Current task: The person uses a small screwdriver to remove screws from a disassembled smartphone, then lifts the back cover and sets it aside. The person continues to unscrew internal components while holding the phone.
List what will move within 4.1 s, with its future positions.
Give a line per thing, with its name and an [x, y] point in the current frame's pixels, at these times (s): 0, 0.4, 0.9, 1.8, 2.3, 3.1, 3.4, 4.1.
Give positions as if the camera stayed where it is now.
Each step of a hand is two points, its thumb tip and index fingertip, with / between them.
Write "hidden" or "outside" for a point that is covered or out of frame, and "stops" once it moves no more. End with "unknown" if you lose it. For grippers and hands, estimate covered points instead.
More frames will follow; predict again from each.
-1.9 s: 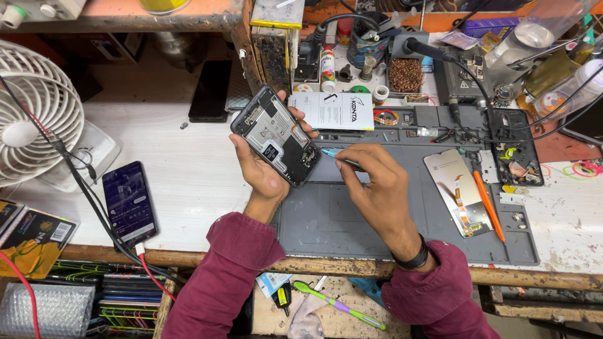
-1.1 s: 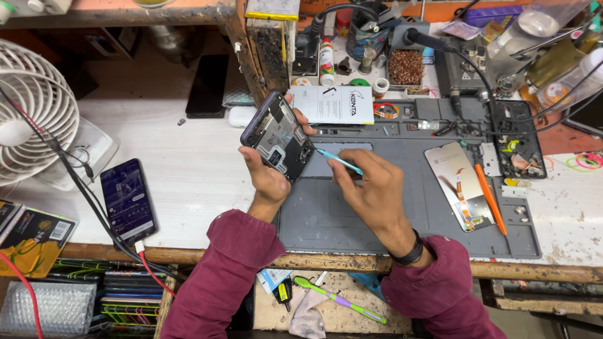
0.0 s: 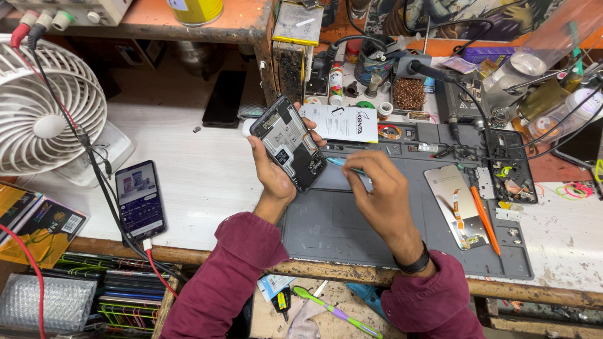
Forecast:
right hand: [345, 170]/[350, 163] [348, 172]/[353, 162] [352, 173]/[355, 167] [341, 168]/[346, 163] [342, 172]/[351, 176] [338, 169]/[345, 170] [342, 170]/[355, 174] [347, 170]/[355, 174]

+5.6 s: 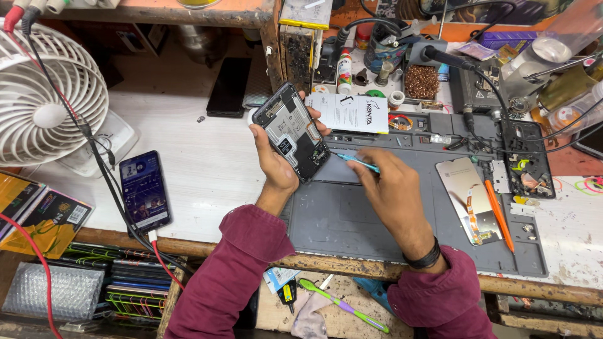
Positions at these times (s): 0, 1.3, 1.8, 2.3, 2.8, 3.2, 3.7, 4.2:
opened smartphone with exposed battery: [291, 132] [358, 185] [292, 128] [271, 120] [267, 120] [269, 120] [268, 118] [254, 117]
small light blue screwdriver: [358, 162] [368, 147] [391, 132] [383, 139] [394, 142] [387, 144] [385, 139] [390, 127]
purple phone back cover with grey inside: [338, 169] [338, 169] [338, 169] [343, 167] [340, 168] [342, 170] [343, 166] [346, 149]
left hand: [247, 127]/[300, 94] [371, 187]/[386, 166] [315, 123]/[307, 96] [292, 115]/[275, 86] [287, 114]/[269, 85] [290, 114]/[271, 85] [287, 115]/[269, 85] [268, 108]/[245, 78]
right hand: [351, 167]/[359, 153] [370, 163]/[362, 146] [380, 162]/[386, 138] [367, 185]/[381, 146] [380, 168]/[386, 155] [372, 164]/[379, 154] [378, 157]/[376, 148] [380, 147]/[381, 142]

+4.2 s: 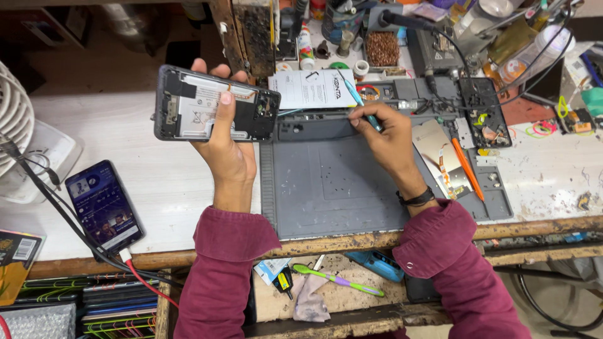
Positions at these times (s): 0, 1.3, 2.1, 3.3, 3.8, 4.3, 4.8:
small light blue screwdriver: [359, 99] [374, 96] [354, 80] hidden hidden hidden [408, 138]
purple phone back cover with grey inside: [320, 128] [321, 131] [315, 116] [313, 125] [317, 110] stops
left hand: [231, 94]/[198, 62] [228, 95]/[200, 65] [222, 96]/[190, 66] [221, 97]/[191, 67] [218, 95]/[189, 66] stops
right hand: [352, 121]/[352, 116] [334, 147]/[350, 112] [335, 120]/[340, 86] [351, 136]/[342, 119] [347, 102]/[338, 85] [344, 118]/[341, 86] [338, 217]/[354, 157]

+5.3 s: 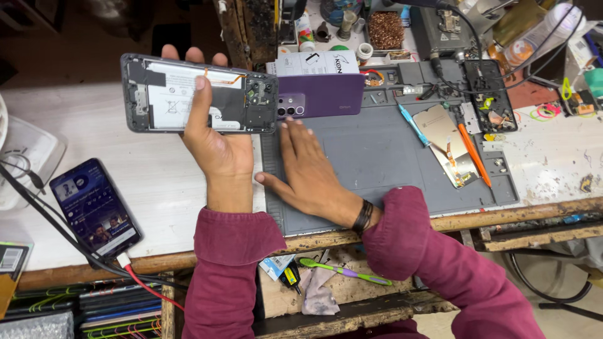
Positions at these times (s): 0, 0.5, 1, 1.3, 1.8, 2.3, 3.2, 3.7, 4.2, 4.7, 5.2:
opened smartphone with exposed battery: [200, 96] [199, 97] [200, 97] [201, 97] [201, 98] [204, 98] [240, 162] [242, 160] [238, 163] stops
small light blue screwdriver: [414, 124] [414, 124] [414, 124] [414, 124] [414, 124] [414, 124] [306, 186] [309, 192] [314, 198] stops
left hand: [206, 83]/[170, 52] [204, 86]/[169, 55] [202, 87]/[168, 56] [202, 84]/[168, 53] [201, 86]/[169, 54] [205, 84]/[175, 53] [173, 163]/[234, 125] [177, 164]/[240, 123] [178, 180]/[234, 131] [182, 187]/[236, 136] [183, 190]/[236, 138]
right hand: [259, 176]/[287, 125] [279, 215]/[308, 154] [280, 192]/[307, 137] [260, 195]/[279, 135] [273, 229]/[284, 165] [328, 162]/[333, 125] [315, 191]/[306, 180] [316, 197]/[311, 189] [316, 203]/[334, 199] [319, 204]/[331, 198] [312, 208]/[312, 193]

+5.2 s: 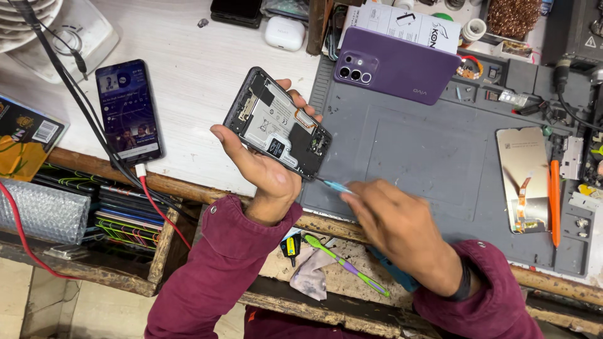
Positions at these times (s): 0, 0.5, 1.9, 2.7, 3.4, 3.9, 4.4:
small light blue screwdriver: [343, 189] [346, 184] [344, 188] [360, 174] [354, 166] [351, 166] [335, 167]
left hand: [206, 130]/[282, 86] [204, 128]/[278, 85] [206, 129]/[278, 84] [204, 129]/[272, 81] [205, 128]/[274, 80] [208, 130]/[280, 81] [208, 131]/[281, 82]
right hand: [341, 197]/[347, 181] [358, 200]/[348, 189] [356, 198]/[362, 189] [374, 183]/[364, 154] [362, 171]/[357, 158] [359, 172]/[375, 175] [345, 186]/[344, 169]

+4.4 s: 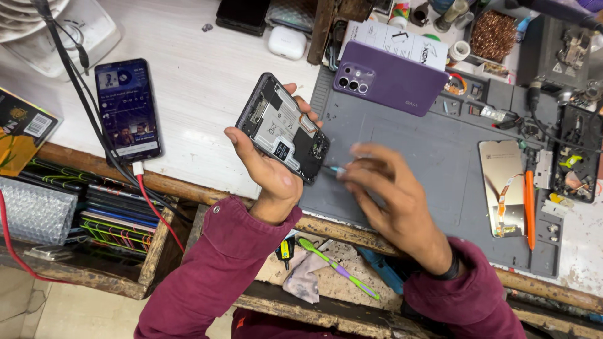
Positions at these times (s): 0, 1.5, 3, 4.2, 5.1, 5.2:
small light blue screwdriver: [340, 171] [350, 164] [357, 165] [352, 168] stops
right hand: [349, 190]/[349, 174] [358, 172]/[354, 161] [351, 167]/[364, 149] [354, 174]/[357, 163] [358, 167]/[371, 178] [356, 168]/[371, 179]

